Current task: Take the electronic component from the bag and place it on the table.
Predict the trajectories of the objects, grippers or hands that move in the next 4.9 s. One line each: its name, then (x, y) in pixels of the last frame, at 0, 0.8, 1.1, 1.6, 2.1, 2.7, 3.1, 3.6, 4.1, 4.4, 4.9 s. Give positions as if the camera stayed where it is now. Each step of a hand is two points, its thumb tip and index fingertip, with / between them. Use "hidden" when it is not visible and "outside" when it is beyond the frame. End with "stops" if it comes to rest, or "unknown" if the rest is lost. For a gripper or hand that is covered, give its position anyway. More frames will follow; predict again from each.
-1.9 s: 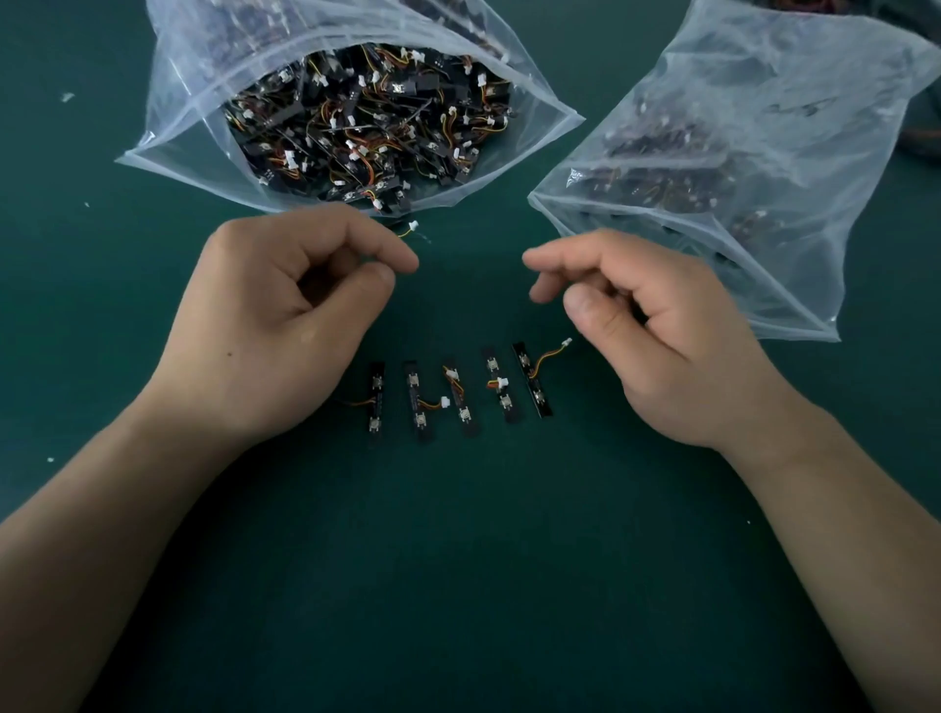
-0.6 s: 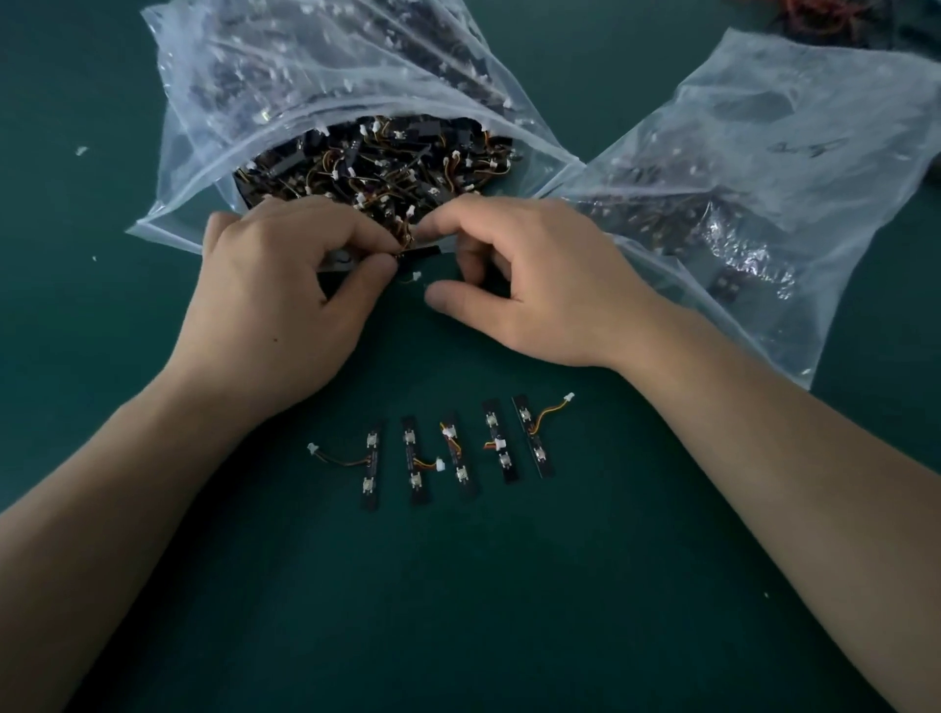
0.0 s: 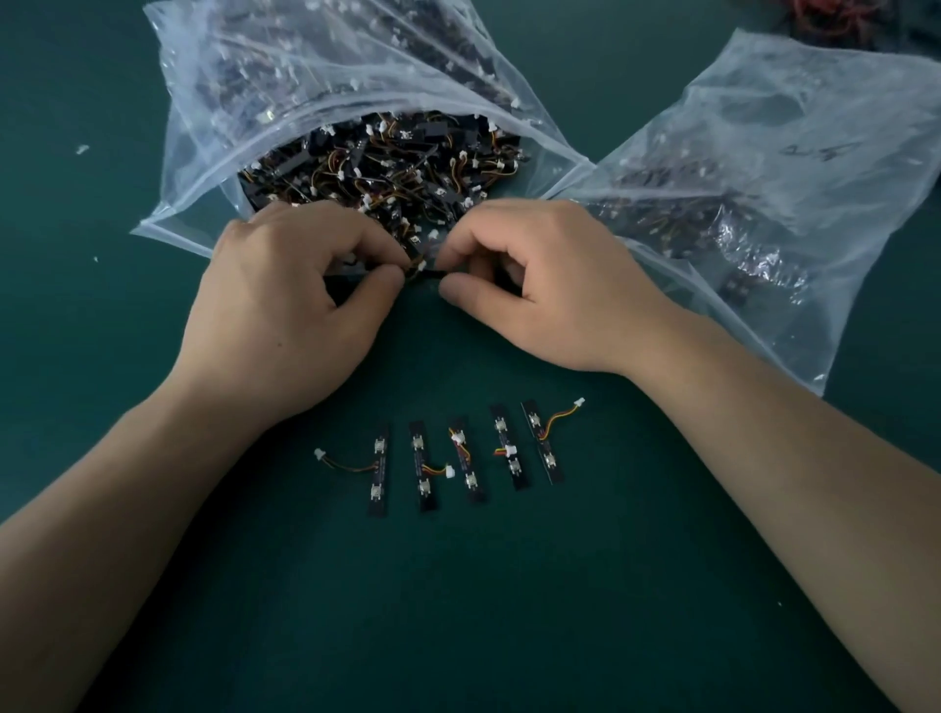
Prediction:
black circuit strip with orange wires: (425, 275) (386, 268) (388, 268) (392, 269) (408, 307) (408, 316) (410, 313) (421, 316) (427, 322) (423, 320) (439, 348)
black circuit strip with orange wires: hidden (364, 230) (381, 236) (378, 230) (394, 252) (374, 257) (345, 322) (376, 349) (391, 333) (388, 331) (379, 328)
left hand: (390, 262)/(399, 261) (340, 230)/(355, 229) (343, 230)/(354, 229) (344, 232)/(362, 227) (378, 246)/(395, 241) (378, 255)/(382, 255) (316, 298)/(371, 293) (353, 320)/(391, 334) (383, 342)/(404, 290) (382, 346)/(392, 305) (366, 341)/(393, 321)
right hand: (447, 278)/(447, 273) (455, 301)/(419, 283) (451, 304)/(421, 284) (454, 290)/(430, 279) (459, 293)/(434, 276) (453, 305)/(451, 294) (467, 294)/(443, 299) (454, 310)/(460, 312) (459, 327)/(448, 321) (463, 321)/(456, 319) (455, 315)/(457, 308)

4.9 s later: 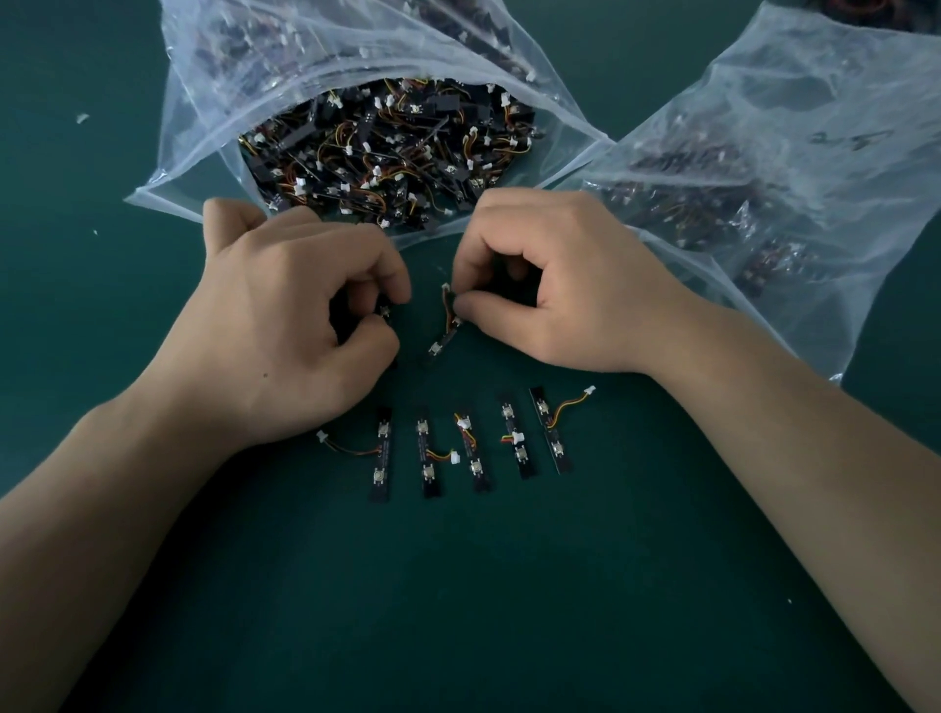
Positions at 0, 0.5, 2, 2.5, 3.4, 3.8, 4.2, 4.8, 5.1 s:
black circuit strip with orange wires: (445, 332) (441, 344) (425, 365) (433, 369) (432, 359) (422, 364) stops
black circuit strip with orange wires: (384, 310) (387, 300) hidden hidden (395, 368) (395, 369) (392, 370) (394, 370) (390, 382)
left hand: (370, 324)/(398, 303) (383, 307)/(401, 284) (386, 339)/(440, 269) (386, 346)/(448, 270) (382, 338)/(439, 264) (385, 334)/(443, 260) (355, 300)/(384, 264) (376, 329)/(393, 296) (389, 353)/(409, 294)
right hand: (463, 298)/(465, 291) (448, 319)/(458, 312) (417, 346)/(434, 327) (431, 347)/(434, 325) (418, 337)/(436, 327) (417, 357)/(432, 326) stops

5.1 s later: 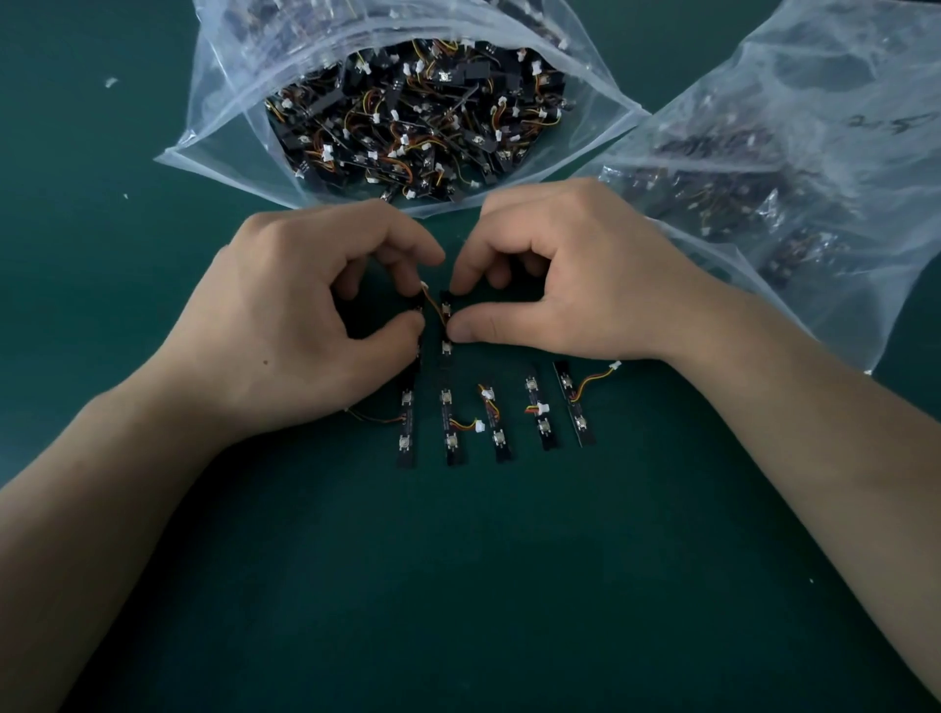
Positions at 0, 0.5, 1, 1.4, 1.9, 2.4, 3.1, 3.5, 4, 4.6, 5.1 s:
black circuit strip with looped orange wires: hidden hidden hidden hidden hidden hidden hidden hidden (435, 179) (528, 131) (504, 327)
clear zip bag with marker writing: (806, 162) (806, 162) (806, 162) (806, 162) (806, 162) (806, 162) (806, 162) (838, 167) (839, 178) stops
left hand: (414, 321)/(436, 262) (407, 324)/(435, 257) (408, 324)/(445, 273) (408, 326)/(443, 288) (413, 324)/(436, 279) (410, 330)/(440, 284) (406, 331)/(447, 258) (402, 327)/(447, 257) (414, 310)/(451, 251) (408, 288)/(438, 245) (410, 293)/(438, 253)
right hand: (442, 322)/(456, 292) (442, 322)/(452, 290) (442, 323)/(446, 292) (447, 324)/(440, 287) (453, 321)/(428, 289) (457, 325)/(435, 297) (478, 253)/(477, 260) (551, 142)/(563, 181) (454, 252)/(438, 183) (556, 130)/(549, 107) (508, 220)/(481, 255)

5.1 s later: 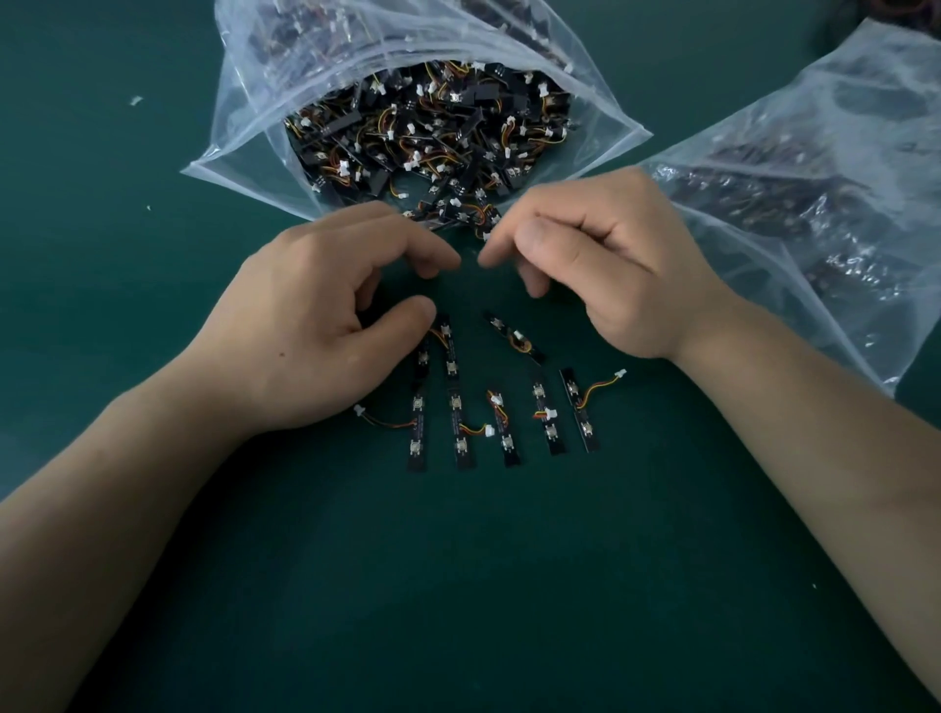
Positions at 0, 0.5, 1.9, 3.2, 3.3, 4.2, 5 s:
black circuit strip with looped orange wires: (513, 337) (517, 335) (481, 342) (474, 346) (476, 338) stops
left hand: (424, 303)/(450, 265) (430, 306)/(453, 277) (428, 306)/(451, 275) (422, 301)/(448, 263) (437, 316)/(450, 253) (503, 396)/(489, 214) (504, 402)/(486, 214)
right hand: (518, 234)/(491, 268) (516, 323)/(479, 321) (475, 321)/(476, 304) (475, 331)/(478, 313) (476, 322)/(474, 307) stops

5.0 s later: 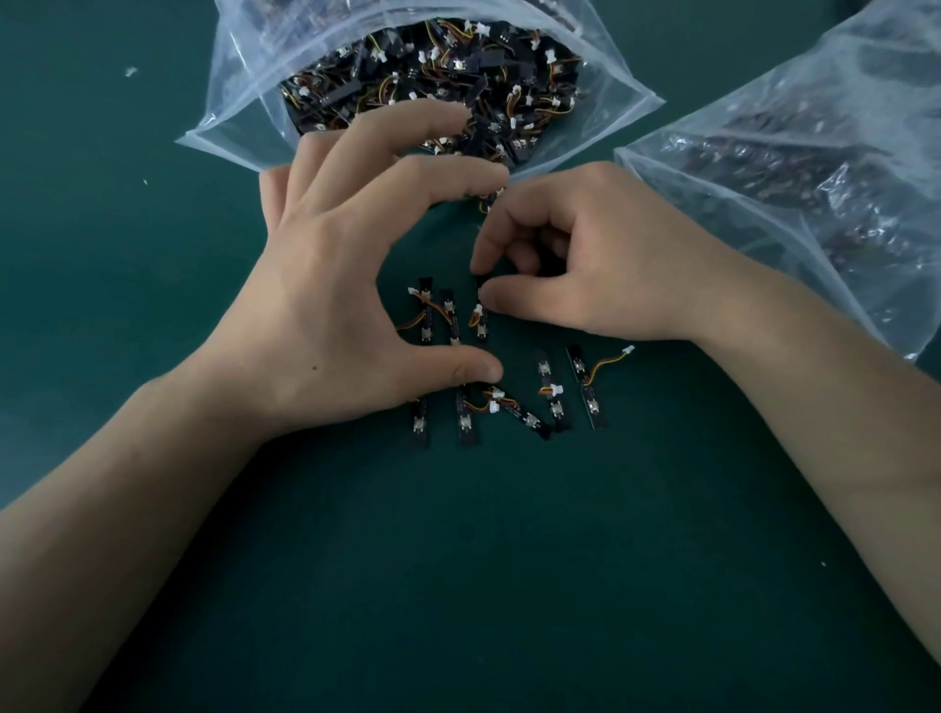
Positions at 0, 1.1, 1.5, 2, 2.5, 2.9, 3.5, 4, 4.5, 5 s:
left hand: (510, 377)/(492, 183) (448, 339)/(499, 211) (460, 358)/(508, 227) (464, 370)/(510, 233) (461, 357)/(509, 230) (463, 381)/(516, 233) (440, 365)/(509, 235) (451, 367)/(510, 246) (473, 378)/(508, 247) (461, 385)/(508, 251)
right hand: (480, 296)/(481, 279) (477, 278)/(476, 263) (461, 342)/(450, 258) (467, 380)/(444, 259) (456, 378)/(442, 256) (463, 387)/(451, 262) (451, 370)/(441, 261) (455, 398)/(450, 264) (453, 387)/(449, 263) (473, 384)/(451, 260)

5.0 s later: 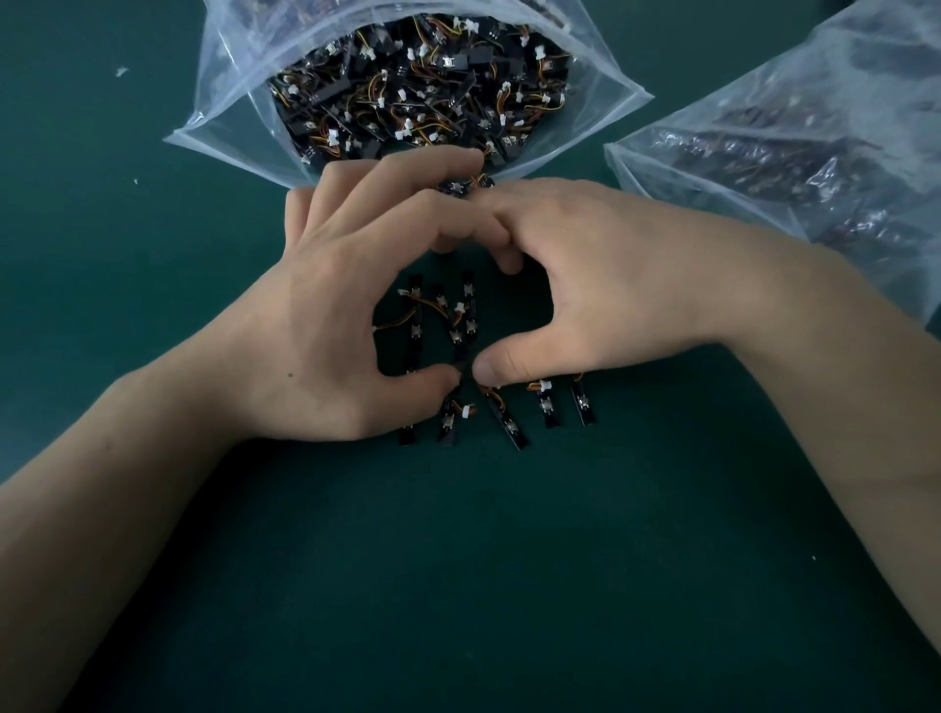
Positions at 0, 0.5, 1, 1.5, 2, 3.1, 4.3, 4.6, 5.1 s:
left hand: (450, 381)/(496, 247) (453, 371)/(497, 238) (451, 366)/(493, 241) (457, 370)/(492, 244) (453, 375)/(497, 253) (440, 372)/(508, 255) (447, 328)/(455, 276) (451, 326)/(447, 297) (440, 310)/(449, 269)
right hand: (461, 380)/(439, 256) (475, 329)/(471, 277) (453, 372)/(435, 256) (451, 375)/(437, 256) (448, 380)/(450, 266) (485, 323)/(488, 282) (465, 310)/(465, 270) (452, 325)/(456, 270) (478, 324)/(475, 277)

